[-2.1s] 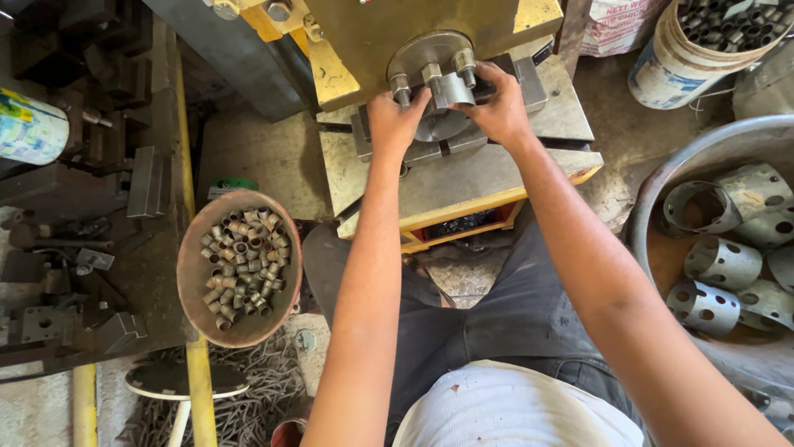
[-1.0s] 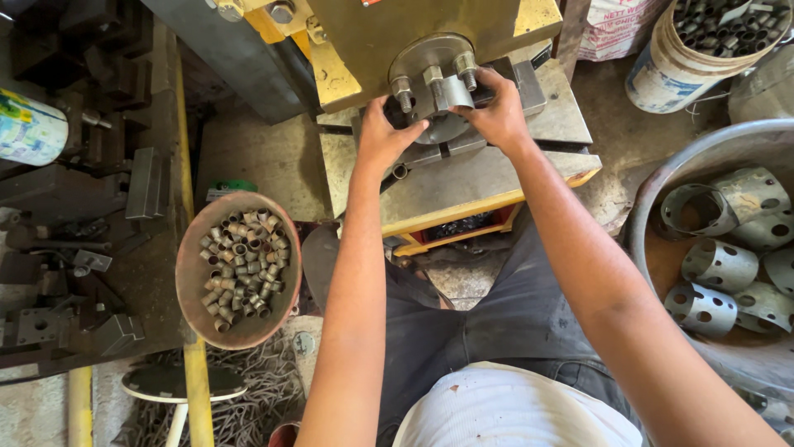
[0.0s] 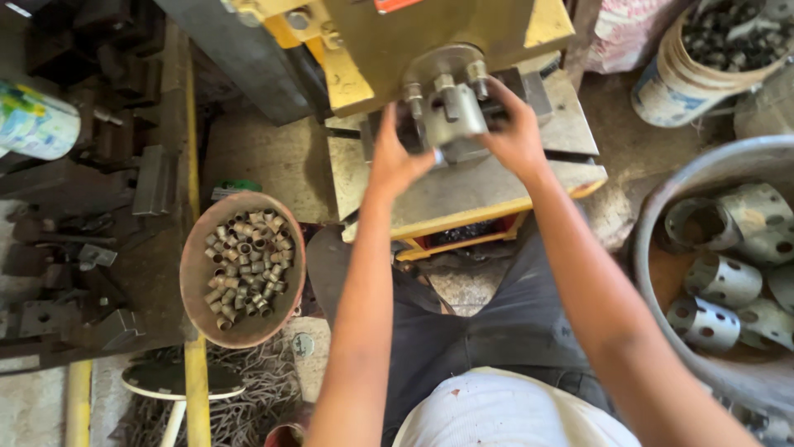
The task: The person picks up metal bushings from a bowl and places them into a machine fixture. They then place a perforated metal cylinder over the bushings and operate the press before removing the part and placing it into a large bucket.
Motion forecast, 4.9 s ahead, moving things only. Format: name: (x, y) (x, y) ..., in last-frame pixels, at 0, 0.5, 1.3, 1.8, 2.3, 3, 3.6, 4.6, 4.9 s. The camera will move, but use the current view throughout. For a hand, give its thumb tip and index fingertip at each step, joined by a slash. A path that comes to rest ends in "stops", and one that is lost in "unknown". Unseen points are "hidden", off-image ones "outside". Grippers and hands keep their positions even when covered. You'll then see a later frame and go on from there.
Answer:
perforated metal cylinder: (453, 119) (398, 234) (426, 241) (453, 158) (459, 126) (463, 121) (465, 120) (461, 113) (463, 112)
small metal bushing: hidden (358, 235) (390, 228) (412, 162) hidden hidden hidden hidden hidden
small metal bushing: hidden hidden hidden (290, 276) (407, 123) hidden hidden hidden hidden
left hand: (434, 150)/(400, 99) (388, 272)/(350, 227) (276, 313)/(253, 322) (303, 272)/(287, 267) (424, 130)/(406, 114) (444, 103)/(424, 113) (446, 102)/(431, 108) (446, 91)/(427, 105) (449, 89)/(432, 103)
right hand: (471, 135)/(486, 78) (447, 249)/(458, 187) (439, 265)/(439, 217) (469, 183)/(478, 128) (472, 134)/(481, 105) (473, 128)/(487, 86) (472, 122)/(484, 85) (463, 118)/(480, 86) (464, 116)/(480, 86)

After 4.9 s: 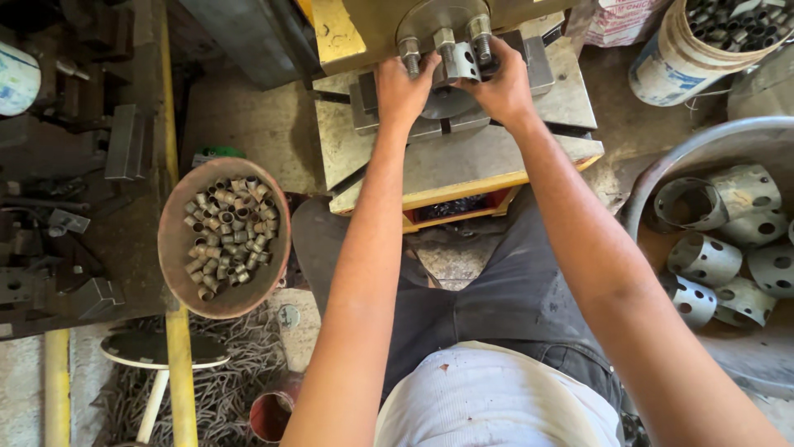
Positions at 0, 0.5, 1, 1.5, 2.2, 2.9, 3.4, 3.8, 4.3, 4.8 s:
perforated metal cylinder: (452, 78) (450, 77) (450, 77) (451, 79) (450, 79) (448, 79) (447, 81) (454, 81) (485, 181) (540, 209)
small metal bushing: hidden hidden hidden hidden (405, 80) (405, 85) (404, 85) (412, 91) (448, 145) (506, 170)
left hand: (438, 53)/(421, 67) (441, 71)/(396, 47) (431, 95)/(393, 54) (444, 53)/(422, 72) (422, 72)/(405, 57) (399, 112)/(357, 69) (401, 111)/(362, 67) (443, 113)/(408, 60) (478, 228)/(492, 223) (517, 255)/(522, 274)
right hand: (453, 82)/(470, 51) (452, 80)/(469, 51) (454, 81)/(470, 52) (455, 81)/(473, 53) (454, 81)/(472, 54) (453, 82)/(469, 56) (462, 82)/(472, 57) (470, 86)/(475, 51) (520, 248)/(542, 170) (554, 268)/(564, 244)

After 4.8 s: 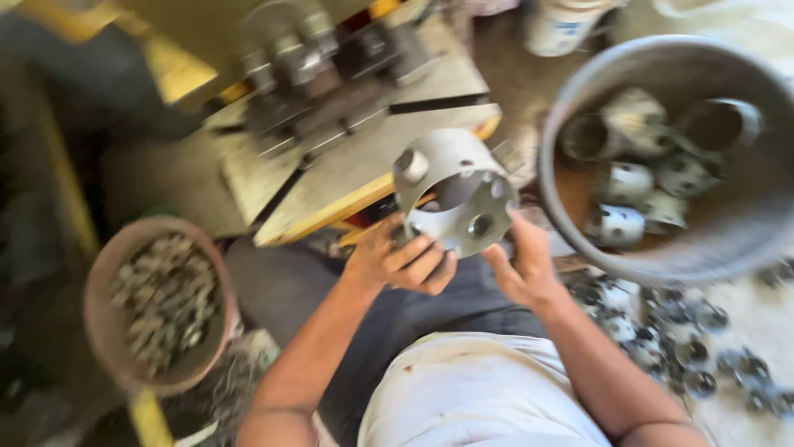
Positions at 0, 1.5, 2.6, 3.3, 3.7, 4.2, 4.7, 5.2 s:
perforated metal cylinder: (686, 174) (675, 202) (396, 262) (390, 249) (360, 106) (343, 97) (349, 95) (341, 102)
small metal bushing: hidden hidden hidden hidden hidden (218, 262) (299, 98) hidden
left hand: (444, 242)/(450, 258) (519, 262)/(535, 237) (395, 276)/(357, 234) (224, 344)/(224, 343) (221, 339)/(207, 346) (231, 255)/(225, 247) (322, 82)/(310, 83) (315, 86)/(307, 86)
right hand: (483, 243)/(486, 218) (666, 215)/(708, 196) (426, 259)/(404, 209) (404, 256)/(390, 220) (372, 124)/(371, 68) (353, 99)/(349, 63) (351, 98)/(352, 66) (347, 105)/(350, 59)

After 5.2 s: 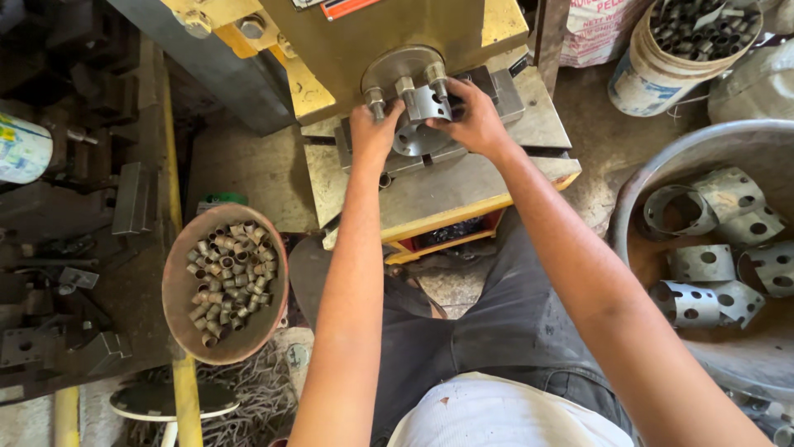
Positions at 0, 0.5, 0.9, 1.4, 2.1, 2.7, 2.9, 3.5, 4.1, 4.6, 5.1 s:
perforated metal cylinder: (422, 119) (425, 115) (429, 115) (426, 113) (426, 114) (424, 115) (421, 114) (419, 114) (426, 208) (352, 275) (369, 307)
small metal bushing: hidden hidden hidden hidden hidden hidden hidden hidden hidden (330, 307) (350, 337)
left hand: (401, 101)/(393, 100) (408, 96)/(391, 105) (412, 95)/(395, 101) (410, 95)/(395, 101) (411, 96)/(396, 100) (354, 172)/(323, 149) (346, 195)/(324, 178) (417, 168)/(371, 116) (427, 229)/(388, 193) (360, 305)/(318, 265) (277, 311)/(260, 318)
right hand: (429, 123)/(440, 81) (433, 118)/(446, 74) (435, 114)/(444, 82) (431, 113)/(443, 74) (432, 114)/(442, 77) (434, 112)/(439, 83) (436, 111)/(439, 83) (431, 114)/(445, 85) (428, 187)/(411, 175) (382, 278)/(375, 235) (398, 300)/(388, 283)

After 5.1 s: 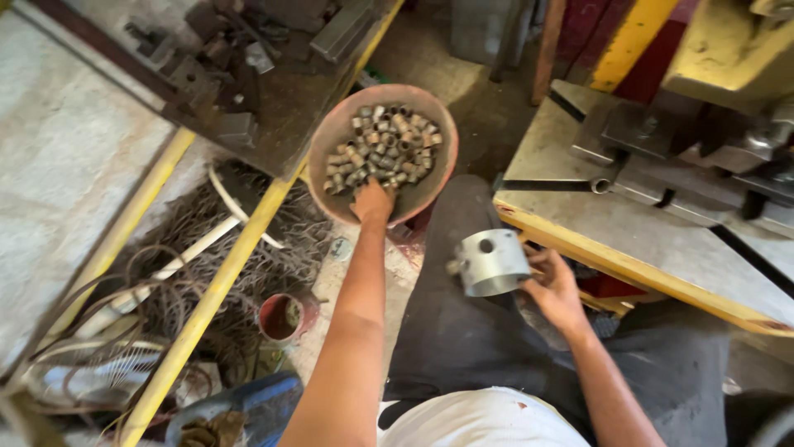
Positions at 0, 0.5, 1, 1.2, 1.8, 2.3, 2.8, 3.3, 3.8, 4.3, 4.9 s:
perforated metal cylinder: (493, 262) (519, 246) (701, 185) (718, 174) (725, 169) (725, 174) (730, 172) (735, 181) (734, 183) (744, 175) (748, 179)
small metal bushing: (454, 267) (481, 238) hidden hidden hidden hidden hidden hidden hidden hidden hidden
small metal bushing: hidden hidden (511, 159) (664, 139) (706, 125) hidden hidden hidden hidden hidden hidden
left hand: (391, 187)/(373, 179) (386, 177)/(375, 173) (533, 169)/(520, 140) (672, 157)/(680, 126) (737, 138)/(731, 124) (746, 139)/(719, 134) (745, 142)/(717, 129) (733, 145)/(699, 141) (730, 148)/(688, 145) (745, 144)/(711, 139) (755, 148)/(724, 138)
right hand: (522, 281)/(529, 261) (540, 272)/(566, 229) (710, 209)/(760, 186) (745, 203)/(758, 179) (738, 193)/(763, 164) (745, 196)/(779, 167) (738, 194)/outside (728, 189)/outside (742, 189)/outside (732, 180)/outside (750, 179)/(786, 168)

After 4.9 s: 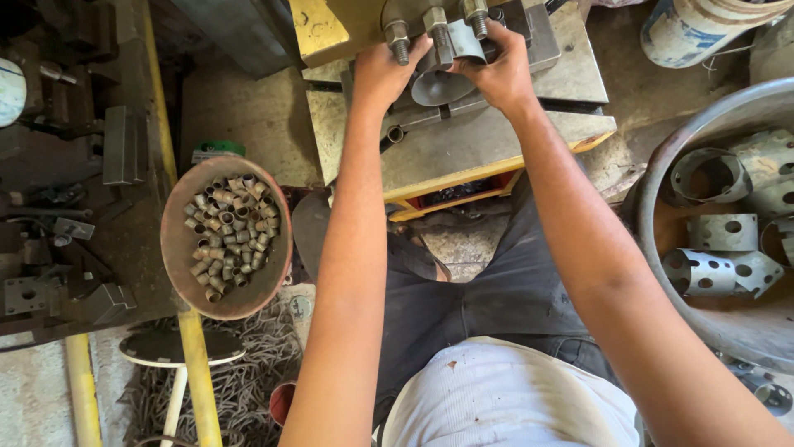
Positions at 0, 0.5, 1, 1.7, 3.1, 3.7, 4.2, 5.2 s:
perforated metal cylinder: (447, 65) (445, 64) (443, 62) (451, 58) (427, 97) (424, 63) (443, 50) (443, 47)
small metal bushing: hidden (398, 74) (396, 69) (411, 73) (385, 85) hidden hidden hidden
small metal bushing: hidden hidden hidden hidden (237, 241) (360, 87) hidden hidden
left hand: (427, 42)/(411, 48) (376, 90)/(371, 64) (359, 125)/(359, 98) (434, 86)/(398, 33) (247, 230)/(221, 233) (376, 91)/(350, 64) (432, 28)/(410, 44) (432, 27)/(413, 30)
right hand: (448, 64)/(458, 37) (447, 66)/(459, 35) (456, 60)/(459, 40) (459, 65)/(468, 25) (446, 128)/(463, 62) (441, 79)/(456, 15) (446, 55)/(463, 17) (448, 50)/(458, 20)

